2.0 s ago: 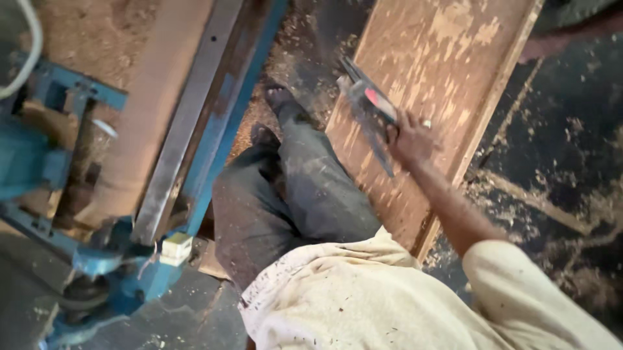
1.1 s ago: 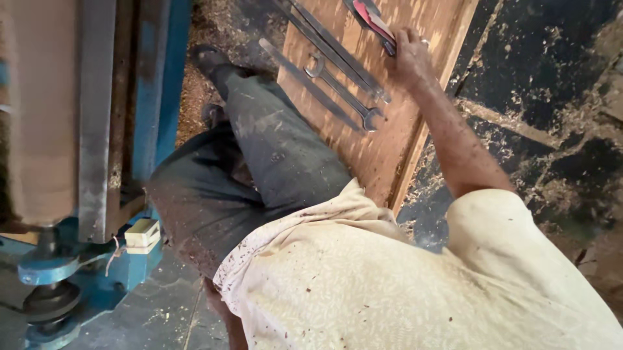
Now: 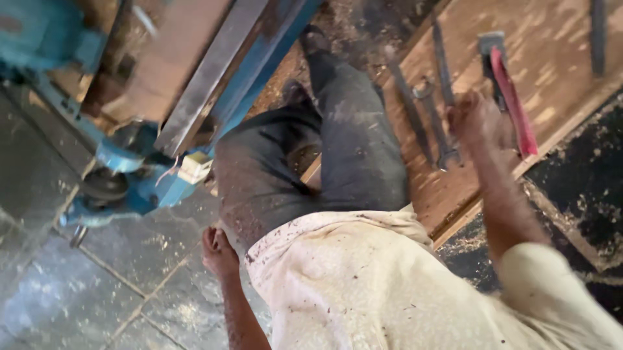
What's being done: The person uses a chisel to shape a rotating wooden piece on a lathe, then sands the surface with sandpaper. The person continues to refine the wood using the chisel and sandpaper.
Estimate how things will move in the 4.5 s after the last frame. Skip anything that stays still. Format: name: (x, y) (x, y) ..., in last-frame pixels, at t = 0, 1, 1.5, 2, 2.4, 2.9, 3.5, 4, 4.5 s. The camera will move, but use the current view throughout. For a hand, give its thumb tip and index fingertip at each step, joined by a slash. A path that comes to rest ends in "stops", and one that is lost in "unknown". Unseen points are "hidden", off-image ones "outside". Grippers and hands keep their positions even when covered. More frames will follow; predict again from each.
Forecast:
long flat steel chisel: (410, 105) (456, 17) (401, 146) (274, 152) (258, 133) (243, 125) (246, 112) stops
left hand: (219, 230)/(209, 226) (228, 160)/(215, 153) (210, 156)/(197, 148) (215, 131)/(211, 101) (214, 122)/(213, 93) (205, 112)/(197, 87) (201, 99)/(189, 73) (203, 89)/(189, 62) (200, 94)/(188, 66)
right hand: (469, 96)/(466, 95) (459, 48)/(464, 50) (419, 122)/(412, 141) (233, 123)/(235, 127) (287, 175)/(297, 152) (270, 157)/(265, 135) (269, 142)/(262, 117) (268, 137)/(258, 113) (268, 137)/(257, 113)

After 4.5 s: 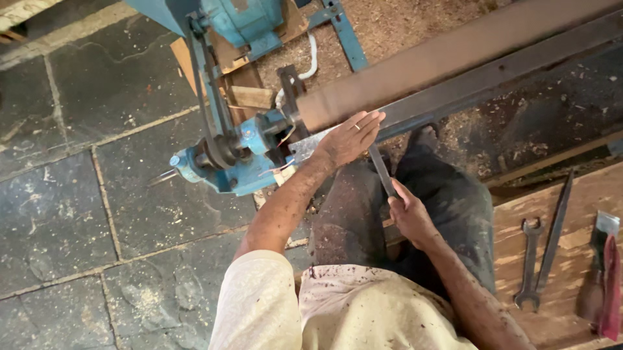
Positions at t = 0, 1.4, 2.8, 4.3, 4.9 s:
long flat steel chisel: (381, 170) (360, 174) (358, 175) (346, 184) (359, 169)
left hand: (366, 141)/(376, 123) (339, 148)/(346, 130) (340, 147)/(347, 132) (337, 148)/(345, 133) (338, 146)/(343, 128)
right hand: (389, 201)/(388, 180) (377, 196)/(373, 177) (375, 202)/(372, 182) (347, 209)/(352, 191) (378, 198)/(374, 179)

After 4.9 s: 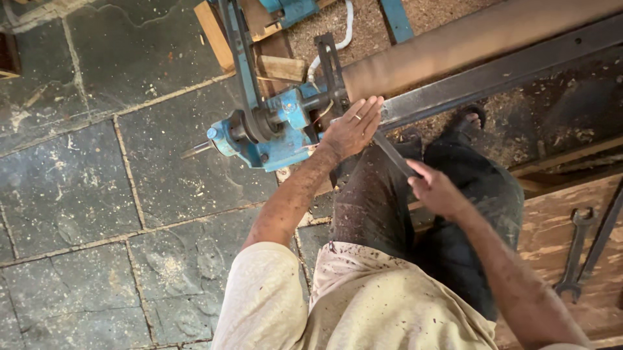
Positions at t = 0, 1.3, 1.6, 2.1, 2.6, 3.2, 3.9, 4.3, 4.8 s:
long flat steel chisel: (391, 154) (383, 163) (389, 157) (372, 165) (373, 165) (378, 161) (371, 171) (370, 166) (377, 166)
right hand: (411, 184)/(406, 163) (393, 196)/(393, 177) (406, 187)/(403, 169) (369, 199)/(375, 177) (377, 199)/(382, 179) (389, 193)/(390, 174) (379, 197)/(382, 178) (373, 201)/(375, 182) (378, 200)/(382, 180)

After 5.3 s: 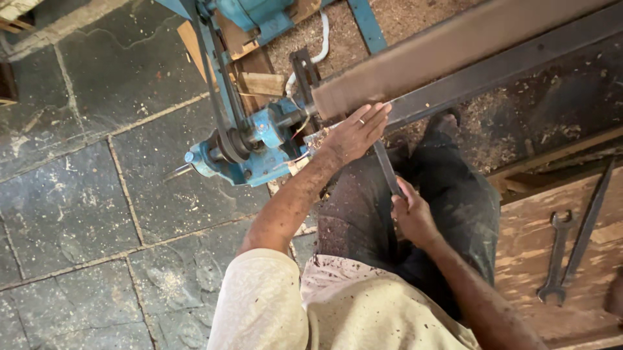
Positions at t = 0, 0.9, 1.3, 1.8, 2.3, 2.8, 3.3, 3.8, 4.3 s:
long flat steel chisel: (386, 167) (385, 163) (380, 172) (379, 171) (385, 166) (419, 156) (400, 172) (409, 169) (412, 167)
left hand: (372, 138)/(385, 116) (370, 136)/(379, 116) (367, 140)/(386, 124) (368, 140)/(381, 122) (369, 140)/(378, 120) (341, 182)/(342, 165) (372, 173)/(393, 160) (392, 146)/(408, 130) (393, 143)/(406, 126)
right hand: (395, 198)/(394, 178) (399, 193)/(399, 173) (384, 201)/(387, 181) (384, 202)/(387, 182) (396, 195)/(395, 174) (418, 197)/(428, 177) (410, 216)/(412, 195) (416, 206)/(419, 185) (421, 202)/(423, 181)

